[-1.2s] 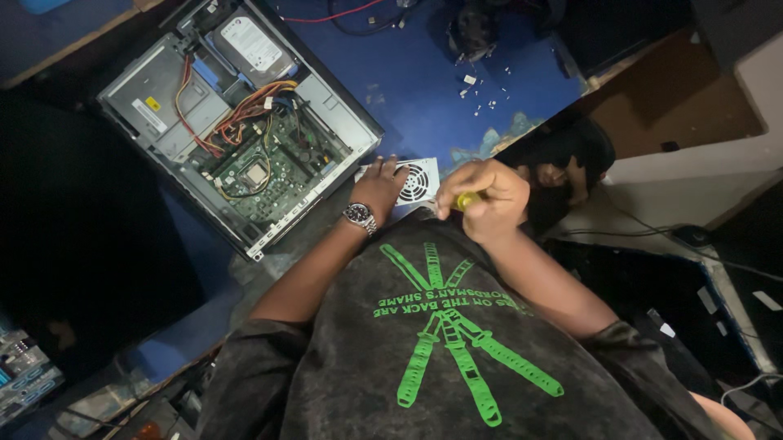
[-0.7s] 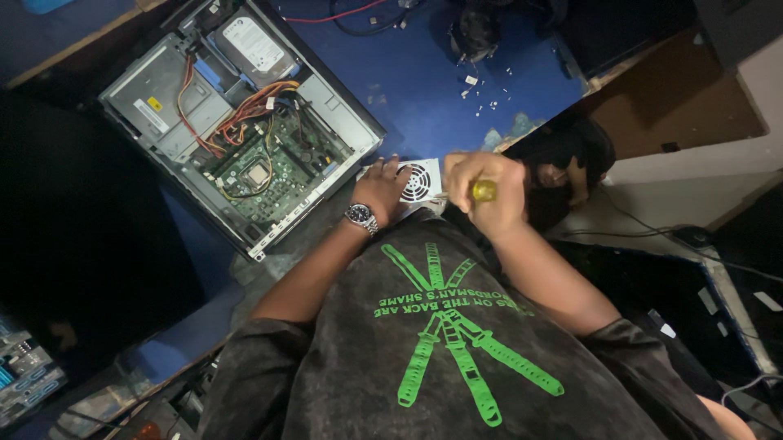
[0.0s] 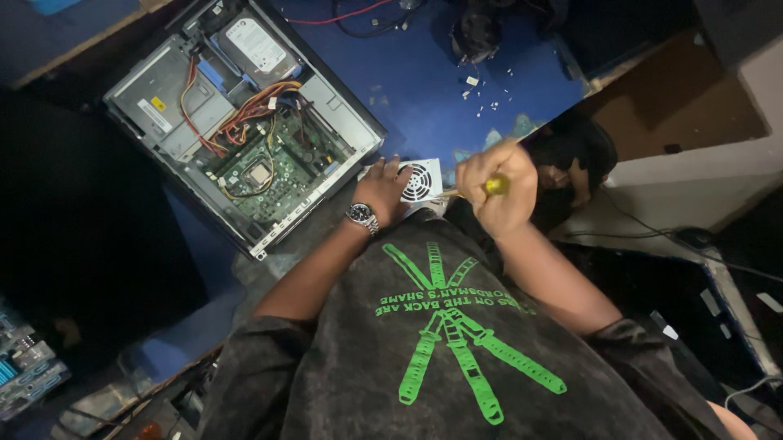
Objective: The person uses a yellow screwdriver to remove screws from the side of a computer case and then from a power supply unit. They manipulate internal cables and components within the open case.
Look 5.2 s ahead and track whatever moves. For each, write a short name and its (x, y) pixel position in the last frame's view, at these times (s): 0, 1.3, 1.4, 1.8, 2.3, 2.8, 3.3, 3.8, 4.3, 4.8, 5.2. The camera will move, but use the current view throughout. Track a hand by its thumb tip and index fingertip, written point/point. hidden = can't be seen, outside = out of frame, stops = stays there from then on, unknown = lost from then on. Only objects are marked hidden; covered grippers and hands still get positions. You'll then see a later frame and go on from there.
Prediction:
yellow screwdriver: (482, 188) (475, 197) (466, 193) (479, 179) (478, 174) (478, 175) (478, 178) (475, 181) (497, 178) (494, 178) (403, 131)
left hand: (406, 207)/(408, 168) (408, 206)/(409, 165) (408, 206)/(409, 165) (408, 206)/(408, 165) (406, 206)/(407, 166) (407, 204)/(409, 165) (408, 205)/(409, 166) (409, 206)/(409, 166) (409, 205)/(410, 164) (451, 218)/(458, 192) (388, 177)/(390, 180)
right hand: (532, 179)/(484, 176) (497, 196)/(473, 209) (490, 200)/(470, 203) (535, 162)/(486, 181) (522, 167)/(495, 155) (508, 178)/(489, 157) (503, 185)/(485, 164) (507, 189)/(481, 169) (547, 148)/(494, 184) (573, 152)/(505, 176) (442, 185)/(443, 173)

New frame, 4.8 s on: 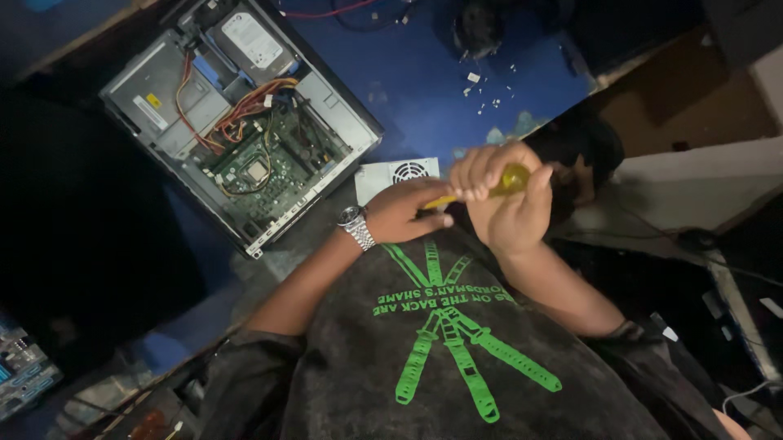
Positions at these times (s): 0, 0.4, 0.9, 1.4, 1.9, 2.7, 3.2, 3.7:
yellow screwdriver: (482, 189) (398, 132) (397, 136) (409, 140) (404, 138) (420, 125) (411, 153) (399, 156)
silver fan grille: (412, 172) (412, 172) (412, 172) (412, 172) (412, 172) (441, 156) (497, 8) (498, 1)
left hand: (444, 223)/(452, 196) (383, 179)/(385, 182) (382, 181)/(384, 183) (393, 181)/(393, 182) (400, 188)/(390, 184) (417, 169)/(404, 168) (404, 191)/(401, 190) (384, 196)/(381, 190)
right hand: (562, 166)/(493, 188) (437, 188)/(438, 176) (431, 199)/(432, 193) (469, 146)/(468, 139) (521, 78)/(525, 73) (459, 140)/(459, 135) (515, 15)/(517, 11) (487, 96)/(484, 89)

